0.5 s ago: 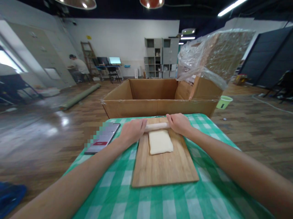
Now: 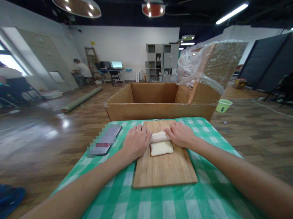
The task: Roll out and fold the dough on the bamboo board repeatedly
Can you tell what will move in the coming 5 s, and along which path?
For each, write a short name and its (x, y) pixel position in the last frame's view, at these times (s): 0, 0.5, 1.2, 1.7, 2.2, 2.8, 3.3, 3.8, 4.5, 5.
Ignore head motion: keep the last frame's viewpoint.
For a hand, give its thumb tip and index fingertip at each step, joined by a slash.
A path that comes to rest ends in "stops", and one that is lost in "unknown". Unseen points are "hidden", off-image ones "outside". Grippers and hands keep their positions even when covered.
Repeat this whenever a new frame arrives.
pale wooden rolling pin: (160, 137) (159, 133) (157, 132) (157, 134) (157, 128) (159, 143) (159, 137) (160, 152) (164, 153) (165, 159)
left hand: (151, 133)/(147, 134) (149, 126)/(148, 128) (154, 137)/(150, 134) (152, 137)/(149, 133) (159, 157)/(158, 154) (151, 141)/(150, 140) (149, 134)/(149, 134) (155, 158)/(149, 144) (161, 155)/(154, 139) (156, 166)/(154, 157)
right hand: (165, 130)/(172, 132) (165, 128)/(171, 133) (162, 135)/(168, 135) (161, 137)/(169, 137) (165, 131)/(174, 135) (165, 139)/(172, 142) (164, 134)/(165, 133) (169, 163)/(168, 143) (173, 158)/(171, 142) (176, 162)/(177, 154)

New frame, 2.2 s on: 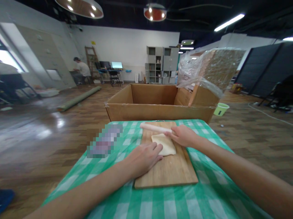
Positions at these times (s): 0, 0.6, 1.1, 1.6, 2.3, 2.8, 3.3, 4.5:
pale wooden rolling pin: (158, 129) (160, 143) (160, 138) (162, 152) (165, 153) (166, 159) (163, 149) (160, 143)
left hand: (160, 157)/(159, 154) (153, 141)/(152, 140) (150, 135)/(150, 135) (157, 158)/(151, 144) (163, 155)/(156, 139) (158, 166)/(155, 157) (152, 143)/(150, 147) (152, 134)/(150, 139)
right hand: (167, 132)/(174, 136) (166, 139)/(173, 143) (165, 134)/(166, 134) (171, 163)/(170, 143) (174, 158)/(173, 142) (178, 162)/(178, 154) (173, 140)/(176, 145) (167, 134)/(169, 133)

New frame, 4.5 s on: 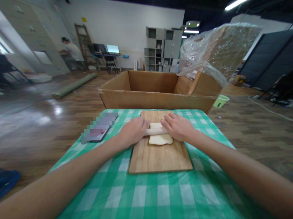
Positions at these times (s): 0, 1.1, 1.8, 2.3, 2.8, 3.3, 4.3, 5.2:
pale wooden rolling pin: (156, 131) (158, 134) (159, 134) (158, 123) (157, 127) (158, 121) (156, 118) (171, 103)
flat piece of white dough: (160, 136) (160, 136) (160, 136) (160, 136) (160, 136) (160, 136) (160, 136) (161, 129)
left hand: (148, 123)/(145, 127) (153, 130)/(150, 125) (153, 130)/(150, 123) (151, 114)/(150, 115) (152, 121)/(149, 122) (153, 115)/(150, 116) (152, 112)/(148, 115) (163, 137)/(165, 130)
right hand: (163, 122)/(166, 122) (165, 131)/(165, 123) (165, 129)/(164, 123) (159, 113)/(163, 116) (160, 121)/(162, 121) (159, 110)/(162, 116) (158, 111)/(159, 112) (176, 112)/(177, 113)

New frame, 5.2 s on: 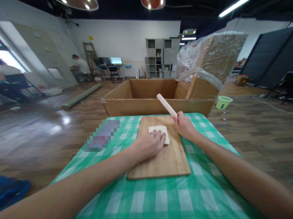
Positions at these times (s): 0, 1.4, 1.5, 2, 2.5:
pale wooden rolling pin: (169, 108) (156, 138) (156, 136) (157, 139) (157, 132)
flat piece of white dough: (159, 134) (157, 146) stops
left hand: (162, 141)/(164, 135) (152, 132)/(150, 126) (152, 129)/(150, 127) (152, 135)/(149, 129) (152, 125)/(152, 124)
right hand: (174, 116)/(176, 117) (161, 134)/(160, 131) (160, 132)/(160, 132) (161, 137)/(162, 131) (161, 128)/(158, 126)

